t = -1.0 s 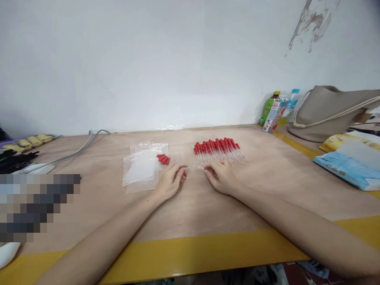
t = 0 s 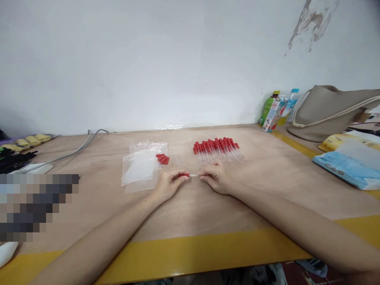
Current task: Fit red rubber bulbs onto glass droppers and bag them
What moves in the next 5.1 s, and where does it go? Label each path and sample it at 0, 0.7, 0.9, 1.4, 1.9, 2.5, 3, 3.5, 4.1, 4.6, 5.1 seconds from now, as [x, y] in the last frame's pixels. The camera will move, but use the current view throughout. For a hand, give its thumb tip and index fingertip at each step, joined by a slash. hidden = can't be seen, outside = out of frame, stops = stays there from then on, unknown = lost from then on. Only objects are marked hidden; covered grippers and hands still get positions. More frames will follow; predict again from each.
red rubber bulb: hidden hidden hidden hidden hidden hidden [172, 160] [183, 170] [183, 171] [185, 174] [186, 178]
glass dropper tube: hidden hidden hidden hidden hidden hidden hidden [207, 162] [200, 172] [198, 175] [197, 177]
left hand: [188, 177]/[189, 175] [191, 183]/[192, 182] [190, 184]/[192, 183] [188, 180]/[189, 171] [187, 181]/[187, 179] [166, 161]/[166, 156] [170, 162]/[172, 158] [181, 175]/[187, 169] [186, 173]/[186, 174] [188, 176]/[189, 175] [190, 180]/[190, 179]
right hand: [202, 177]/[200, 178] [200, 178]/[201, 183] [198, 179]/[200, 185] [203, 172]/[205, 176] [204, 149]/[207, 154] [184, 158]/[189, 162] [192, 161]/[194, 163] [211, 164]/[208, 159] [204, 175]/[204, 176] [202, 177]/[200, 178] [201, 176]/[200, 179]

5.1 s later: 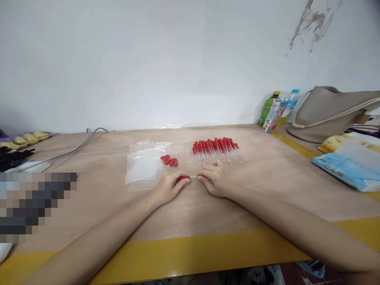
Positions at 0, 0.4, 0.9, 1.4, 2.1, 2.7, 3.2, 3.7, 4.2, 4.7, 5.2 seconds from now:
red rubber bulb: [185, 178] [185, 180] [207, 152] hidden hidden hidden hidden hidden hidden hidden hidden
glass dropper tube: [196, 177] [195, 179] [211, 159] hidden hidden hidden hidden hidden hidden hidden hidden
red rubber bulb: hidden hidden hidden hidden [174, 161] [183, 171] [183, 172] [184, 172] [185, 181] [186, 182] [194, 165]
glass dropper tube: hidden hidden hidden hidden hidden [206, 163] [198, 172] [197, 173] [198, 178] [196, 181] [205, 167]
left hand: [189, 180]/[189, 179] [189, 181]/[190, 180] [176, 168]/[177, 160] [176, 168]/[178, 164] [176, 166]/[175, 166] [178, 175]/[183, 168] [187, 174]/[187, 176] [187, 174]/[188, 175] [191, 182]/[192, 183] [191, 184]/[192, 183] [187, 179]/[186, 165]
right hand: [200, 176]/[199, 179] [197, 178]/[200, 183] [209, 153]/[211, 159] [214, 146]/[219, 151] [194, 158]/[194, 158] [210, 167]/[206, 164] [205, 174]/[204, 175] [202, 177]/[200, 179] [204, 177]/[203, 179] [199, 179]/[202, 186] [207, 168]/[209, 174]

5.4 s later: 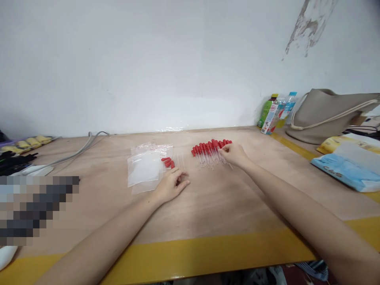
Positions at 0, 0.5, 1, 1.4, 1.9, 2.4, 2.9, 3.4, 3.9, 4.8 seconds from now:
red rubber bulb: hidden hidden [171, 165] [171, 166] [182, 172] [184, 173] [186, 180] [185, 180] [186, 182] [201, 147]
glass dropper tube: hidden hidden hidden hidden [200, 169] [195, 175] [197, 178] [196, 179] [196, 182] [204, 160]
left hand: [189, 181]/[189, 176] [189, 182]/[189, 180] [174, 167]/[174, 164] [174, 168]/[173, 167] [183, 175]/[188, 171] [187, 175]/[188, 175] [190, 182]/[191, 182] [189, 181]/[190, 182] [191, 185]/[192, 185] [185, 179]/[185, 174]
right hand: [221, 150]/[222, 157] [220, 149]/[223, 154] [184, 158]/[188, 157] [186, 160]/[189, 159] [207, 173]/[200, 169] [200, 179]/[196, 178] [202, 178]/[198, 178] [201, 178]/[197, 180] [199, 180]/[199, 187] [202, 150]/[204, 156]

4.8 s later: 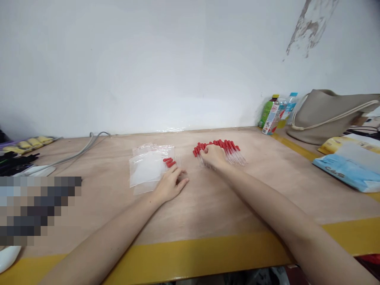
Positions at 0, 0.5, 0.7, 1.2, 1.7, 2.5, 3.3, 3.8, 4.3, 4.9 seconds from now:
red rubber bulb: hidden hidden [169, 163] [168, 163] [184, 172] [186, 176] [188, 183] [187, 175] [190, 150] [192, 152]
glass dropper tube: hidden hidden hidden [182, 168] [202, 167] [197, 176] [198, 183] [197, 179] [192, 161] hidden
left hand: [187, 179]/[187, 174] [179, 171]/[179, 168] [170, 165]/[172, 163] [169, 165]/[172, 162] [187, 174]/[186, 173] [189, 177]/[191, 177] [192, 186]/[193, 185] [188, 177]/[190, 173] [172, 167]/[173, 161] [170, 166]/[172, 166]
right hand: [203, 151]/[205, 156] [193, 156]/[198, 161] [185, 159]/[188, 162] [183, 161]/[186, 162] [210, 172]/[203, 169] [202, 180]/[199, 179] [201, 181]/[200, 185] [199, 180]/[200, 184] [193, 155]/[195, 159] [178, 159]/[182, 161]

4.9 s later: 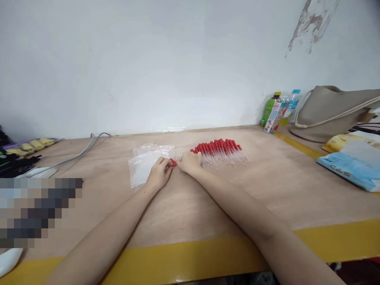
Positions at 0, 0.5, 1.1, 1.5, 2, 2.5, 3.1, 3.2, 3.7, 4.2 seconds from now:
red rubber bulb: [170, 165] [169, 164] [186, 173] [186, 172] [189, 181] [188, 183] [192, 164] [195, 156] hidden hidden
glass dropper tube: [179, 165] [185, 165] [199, 172] [197, 174] [199, 179] [198, 183] [201, 171] [202, 164] hidden hidden
left hand: [171, 166]/[173, 166] [168, 167]/[174, 163] [189, 178]/[192, 172] [190, 176]/[191, 174] [192, 182]/[195, 184] [193, 185]/[193, 186] [181, 170]/[181, 161] [175, 166]/[177, 159] [173, 168]/[176, 164] [171, 167]/[175, 167]
right hand: [178, 159]/[183, 161] [186, 158]/[188, 160] [204, 176]/[199, 174] [203, 178]/[197, 175] [205, 179]/[199, 179] [201, 181]/[200, 183] [203, 173]/[203, 178] [202, 165]/[204, 171] [195, 155]/[199, 158] [191, 162]/[193, 164]

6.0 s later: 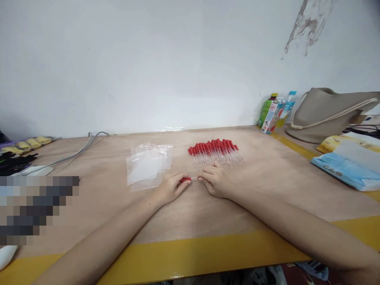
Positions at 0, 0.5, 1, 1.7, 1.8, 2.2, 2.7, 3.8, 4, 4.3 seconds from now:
red rubber bulb: [186, 180] [186, 181] [207, 155] hidden hidden hidden hidden hidden hidden hidden
clear plastic zip bag: [144, 169] [144, 169] [144, 169] [144, 169] [144, 169] [145, 169] [147, 168] [190, 184] [191, 185] [193, 187]
left hand: [190, 181]/[190, 181] [190, 182]/[191, 181] [186, 178]/[187, 171] [185, 181]/[188, 171] [180, 174]/[180, 167] [151, 166]/[138, 165] [144, 165]/[144, 170] [186, 189]/[192, 180] [187, 190]/[192, 178] [186, 188]/[190, 174]
right hand: [201, 177]/[199, 180] [196, 179]/[197, 183] [204, 158]/[206, 163] [196, 154]/[201, 159] [202, 161]/[207, 166] [210, 171]/[216, 176] [211, 171]/[215, 176] [206, 188]/[197, 188] [205, 184]/[203, 192] [206, 189]/[195, 176]

